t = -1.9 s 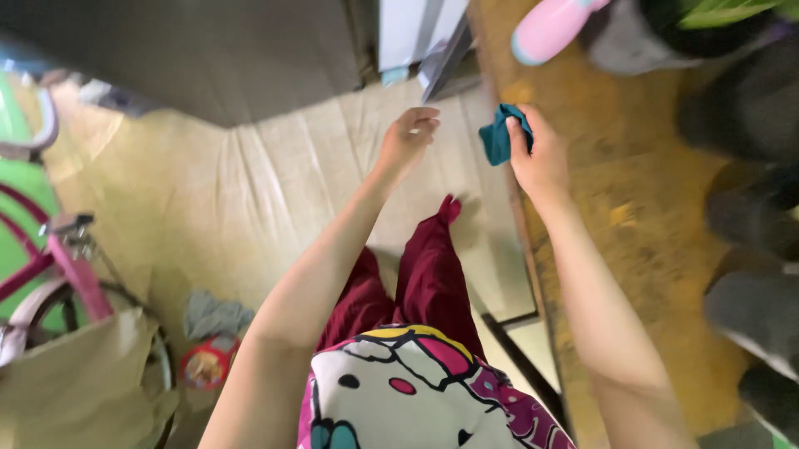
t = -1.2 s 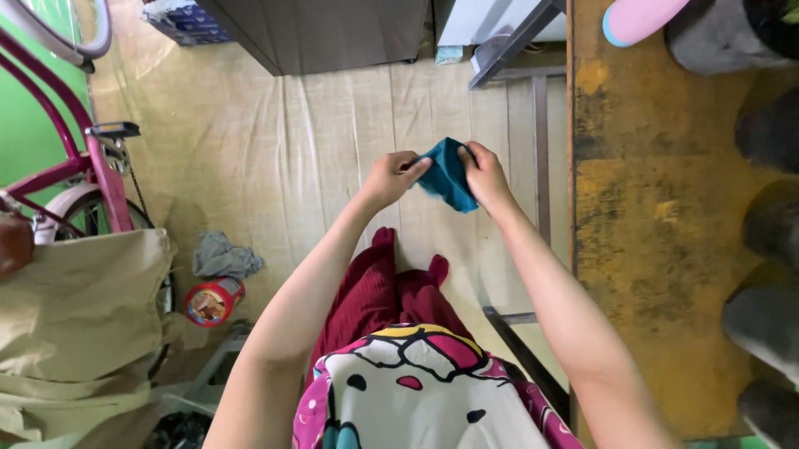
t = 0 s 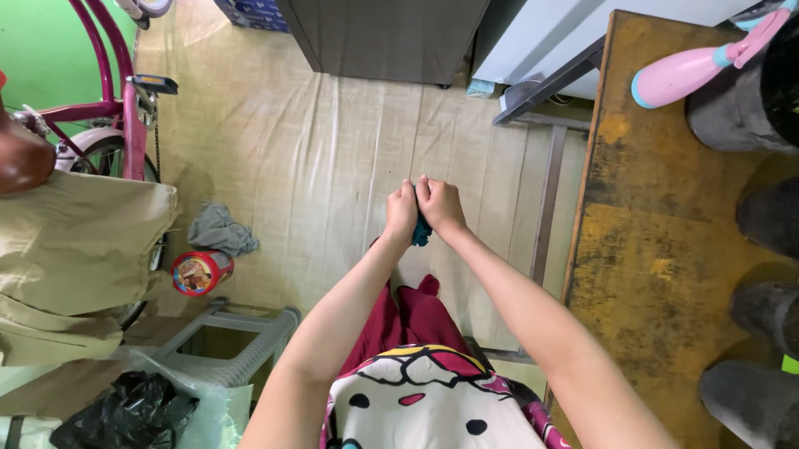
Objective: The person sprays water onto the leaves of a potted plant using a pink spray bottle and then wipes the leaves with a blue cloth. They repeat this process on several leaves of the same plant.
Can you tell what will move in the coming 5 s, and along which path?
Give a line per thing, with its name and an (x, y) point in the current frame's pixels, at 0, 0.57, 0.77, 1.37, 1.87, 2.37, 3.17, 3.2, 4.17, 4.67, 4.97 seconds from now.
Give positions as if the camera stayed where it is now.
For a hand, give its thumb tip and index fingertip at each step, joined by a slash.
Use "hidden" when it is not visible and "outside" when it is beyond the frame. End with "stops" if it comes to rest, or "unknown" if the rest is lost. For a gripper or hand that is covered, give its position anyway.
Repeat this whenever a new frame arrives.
blue cloth: (421, 222) (415, 176) (414, 169) (436, 161) (487, 148) (611, 167) (761, 228) (770, 230) outside outside outside
left hand: (411, 180)/(423, 198) (395, 152)/(401, 165) (394, 154)/(411, 178) (417, 148)/(399, 138) (464, 155)/(471, 132) (609, 158)/(602, 144) (760, 218)/(763, 197) (778, 225)/(767, 204) outside outside outside
right hand: (421, 179)/(427, 204) (422, 171)/(419, 157) (401, 156)/(412, 177) (447, 118)/(428, 141) (472, 155)/(482, 150) (610, 174)/(624, 166) (776, 248)/outside (778, 251)/outside outside outside outside

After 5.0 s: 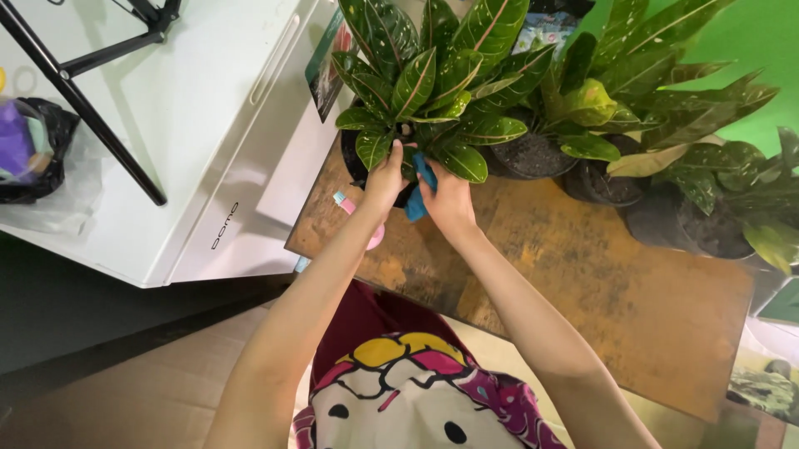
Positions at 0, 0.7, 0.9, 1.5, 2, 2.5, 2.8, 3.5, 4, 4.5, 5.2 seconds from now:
blue cloth: (421, 183) (418, 176) (420, 182) (415, 183) (446, 203) (446, 207) (451, 201) (468, 191) (454, 196) (464, 184) (461, 190)
left hand: (397, 138)/(416, 145) (377, 118)/(414, 132) (377, 117)/(413, 134) (389, 128)/(423, 160) (435, 162)/(436, 157) (448, 170)/(444, 165) (446, 173)/(452, 172) (450, 169)/(451, 176) (447, 169)/(449, 172) (441, 164)/(453, 162) (440, 163)/(453, 162)
right hand: (419, 178)/(424, 161) (422, 191)/(413, 164) (420, 185)/(419, 168) (420, 194)/(419, 161) (445, 210)/(442, 184) (441, 211)/(443, 191) (447, 212)/(452, 188) (464, 187)/(465, 173) (452, 197)/(453, 182) (464, 179)/(461, 169) (458, 195)/(461, 176)

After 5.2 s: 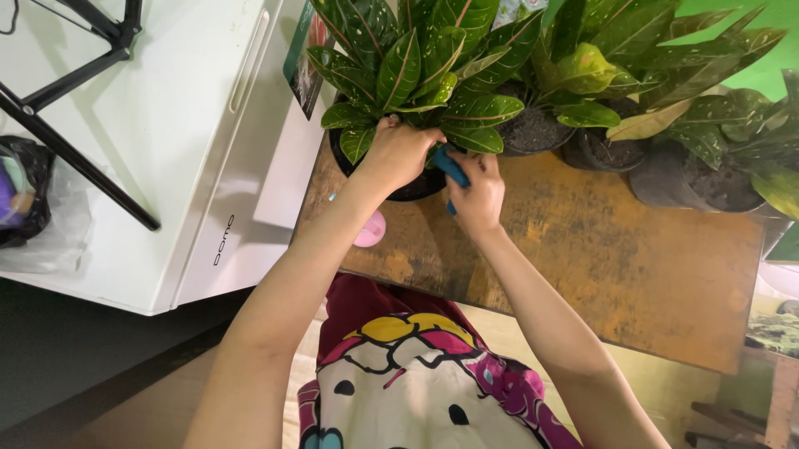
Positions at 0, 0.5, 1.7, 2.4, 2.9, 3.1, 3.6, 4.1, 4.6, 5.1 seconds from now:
blue cloth: (451, 168) (453, 167) (433, 175) (429, 184) (396, 157) (370, 141) (380, 218) (380, 231) (366, 214) (347, 191)
pink spray bottle: (371, 228) (371, 228) (371, 228) (371, 228) (371, 228) (371, 228) (371, 228) (355, 216) (351, 221) (347, 222)
left hand: (426, 142)/(440, 140) (426, 142)/(439, 140) (415, 147)/(436, 142) (415, 146)/(425, 140) (311, 118)/(315, 128) (313, 134)/(326, 149) (306, 172)/(310, 169) (337, 186)/(345, 188) (332, 198)/(332, 187) (310, 108)/(326, 129)
right hand: (448, 174)/(449, 153) (449, 166)/(450, 147) (432, 171)/(428, 161) (428, 190)/(422, 172) (403, 167)/(386, 142) (383, 153)/(366, 129) (361, 253)/(370, 203) (356, 246)/(361, 199) (338, 231)/(347, 204) (339, 200)/(337, 161)

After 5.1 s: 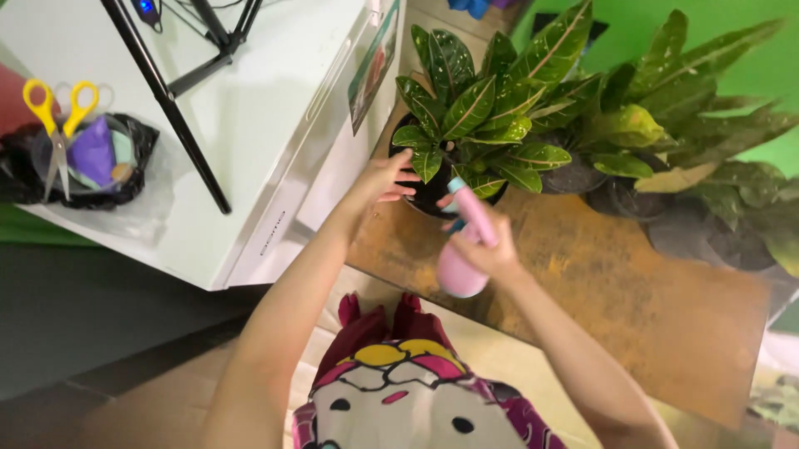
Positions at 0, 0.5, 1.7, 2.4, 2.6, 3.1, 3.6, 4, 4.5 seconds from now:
blue cloth: (454, 226) (453, 254) (466, 238) (451, 231) (455, 231) hidden hidden hidden hidden
pink spray bottle: (464, 254) (479, 280) (493, 267) (477, 261) stops
left hand: (408, 146)/(409, 164) (421, 195)/(412, 167) (406, 160)/(403, 150) (399, 156)/(407, 147) (401, 155)/(407, 145) (419, 121)/(412, 114) (424, 122)/(416, 120) (446, 101)/(440, 90) (500, 93)/(494, 89)
right hand: (446, 233)/(448, 198) (439, 224)/(446, 245) (456, 202)/(460, 220) (443, 200)/(445, 220) (447, 202)/(449, 222) (458, 200)/(459, 215) (464, 196)/(466, 211) (464, 199)/(467, 205) (483, 187)/(487, 198)

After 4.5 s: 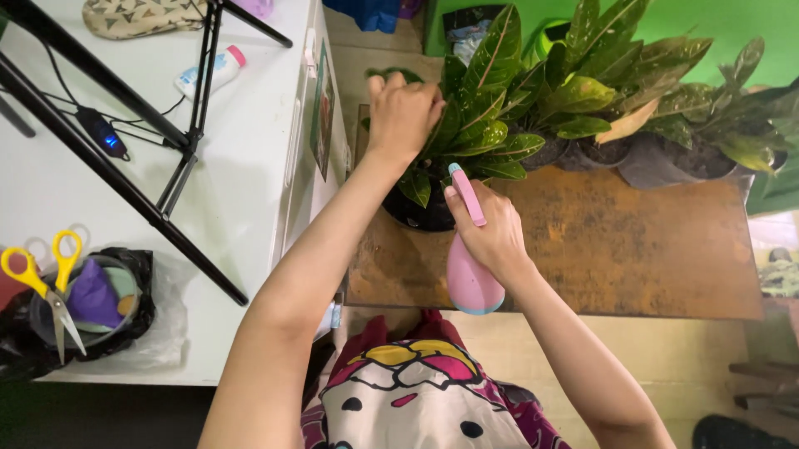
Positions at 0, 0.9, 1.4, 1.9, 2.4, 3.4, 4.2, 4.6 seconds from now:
blue cloth: hidden hidden hidden hidden (590, 210) (534, 234) (348, 237) (370, 180)
pink spray bottle: (473, 259) (470, 258) (478, 263) (544, 224) (556, 201) (548, 211) stops
left hand: (437, 102)/(430, 99) (420, 111)/(419, 102) (451, 126)/(453, 111) (519, 235)/(515, 215) (570, 217)/(561, 180) (540, 255)/(523, 229) (335, 231)/(321, 201) (342, 200)/(328, 192)
right hand: (453, 194)/(459, 201) (453, 195)/(459, 203) (477, 207)/(482, 214) (564, 195)/(579, 191) (585, 178)/(603, 157) (565, 183)/(562, 183) (362, 244)/(363, 240) (370, 181)/(369, 166)

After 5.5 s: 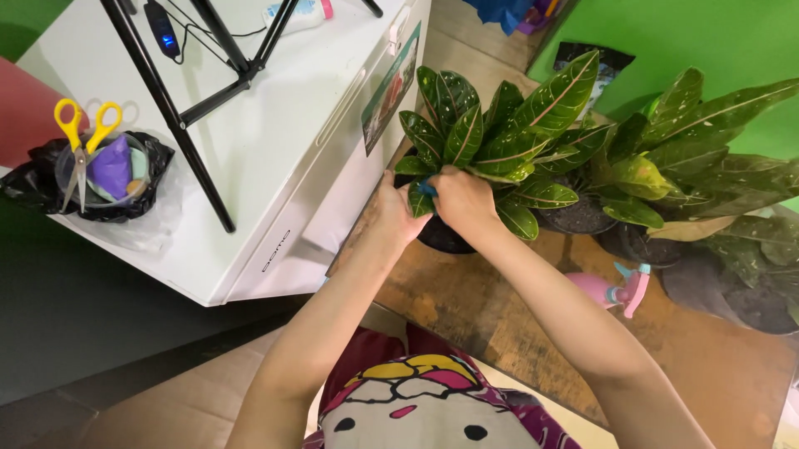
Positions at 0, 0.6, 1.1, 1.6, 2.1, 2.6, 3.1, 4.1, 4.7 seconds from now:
blue cloth: (427, 188) (436, 187) (440, 188) (424, 209) (420, 218) (425, 216) (438, 201) (426, 196) (427, 179)
left hand: (388, 171)/(426, 173) (393, 165)/(437, 179) (388, 163)/(432, 185) (378, 162)/(423, 180) (377, 158)/(413, 184) (379, 164)/(420, 182) (376, 170)/(413, 191) (378, 167)/(423, 183) (400, 159)/(389, 166)
right hand: (439, 197)/(436, 192) (446, 198)/(439, 187) (453, 195)/(448, 192) (430, 219)/(418, 211) (428, 228)/(414, 223) (436, 227)/(421, 222) (447, 209)/(437, 200) (440, 205)/(427, 193) (430, 185)/(414, 168)

